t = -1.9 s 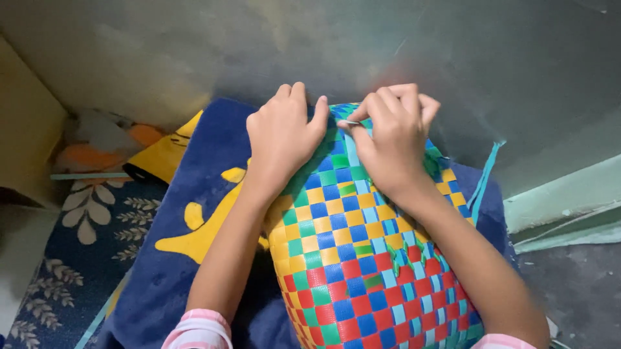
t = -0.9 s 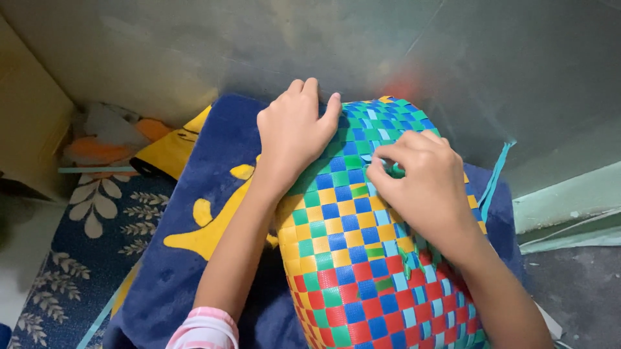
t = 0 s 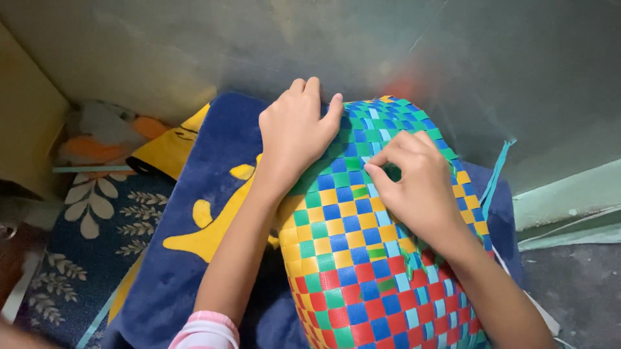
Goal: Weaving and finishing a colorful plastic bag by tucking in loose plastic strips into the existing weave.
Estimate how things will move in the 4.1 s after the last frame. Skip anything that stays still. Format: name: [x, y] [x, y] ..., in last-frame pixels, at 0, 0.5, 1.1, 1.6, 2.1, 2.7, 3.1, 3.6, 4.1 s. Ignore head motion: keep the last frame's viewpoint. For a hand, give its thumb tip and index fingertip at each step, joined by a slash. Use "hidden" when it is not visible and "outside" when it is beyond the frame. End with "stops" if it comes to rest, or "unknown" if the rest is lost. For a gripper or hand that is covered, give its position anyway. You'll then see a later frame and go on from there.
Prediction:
light blue plastic strip: [367, 163] [373, 160] [374, 160] [374, 159] [364, 134] [367, 128] [369, 134] [370, 137] [361, 146]
right hand: [371, 164]/[372, 168] [367, 161]/[371, 154] [362, 159]/[361, 139] [369, 144]/[369, 138] [363, 116]/[367, 116] [368, 140]/[375, 120] [371, 140]/[367, 125] [371, 138]/[366, 131] [363, 135]/[354, 133]

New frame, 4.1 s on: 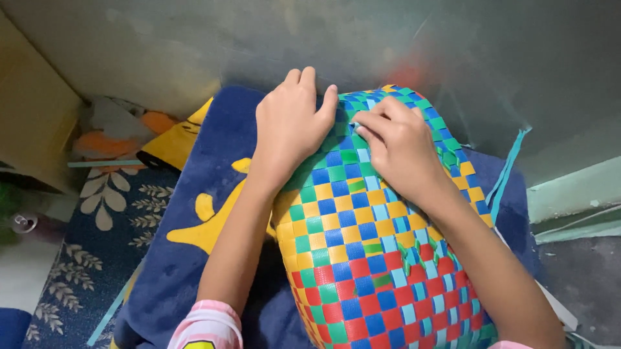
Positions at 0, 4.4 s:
colorful woven plastic bag: [378, 223] [446, 334]
light blue plastic strip: [358, 134] [472, 301]
long teal plastic strip: [505, 176] [480, 199]
left hand: [332, 89]/[310, 81] outside
right hand: [359, 123]/[351, 121] [470, 224]/[499, 203]

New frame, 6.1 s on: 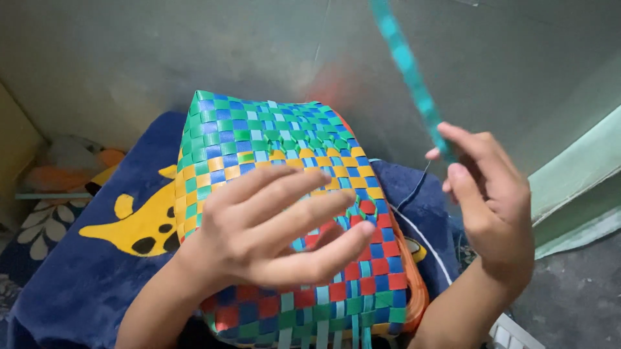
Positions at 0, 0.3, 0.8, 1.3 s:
long teal plastic strip: [427, 111] [388, 181] [406, 179] [388, 153]
left hand: [343, 204]/[362, 226] [319, 147]/[363, 135] [360, 211]/[380, 166] [350, 187]/[383, 176]
right hand: [454, 172]/[442, 130] [441, 210]/[421, 178] [432, 181]/[424, 155] [411, 160]/[399, 135]

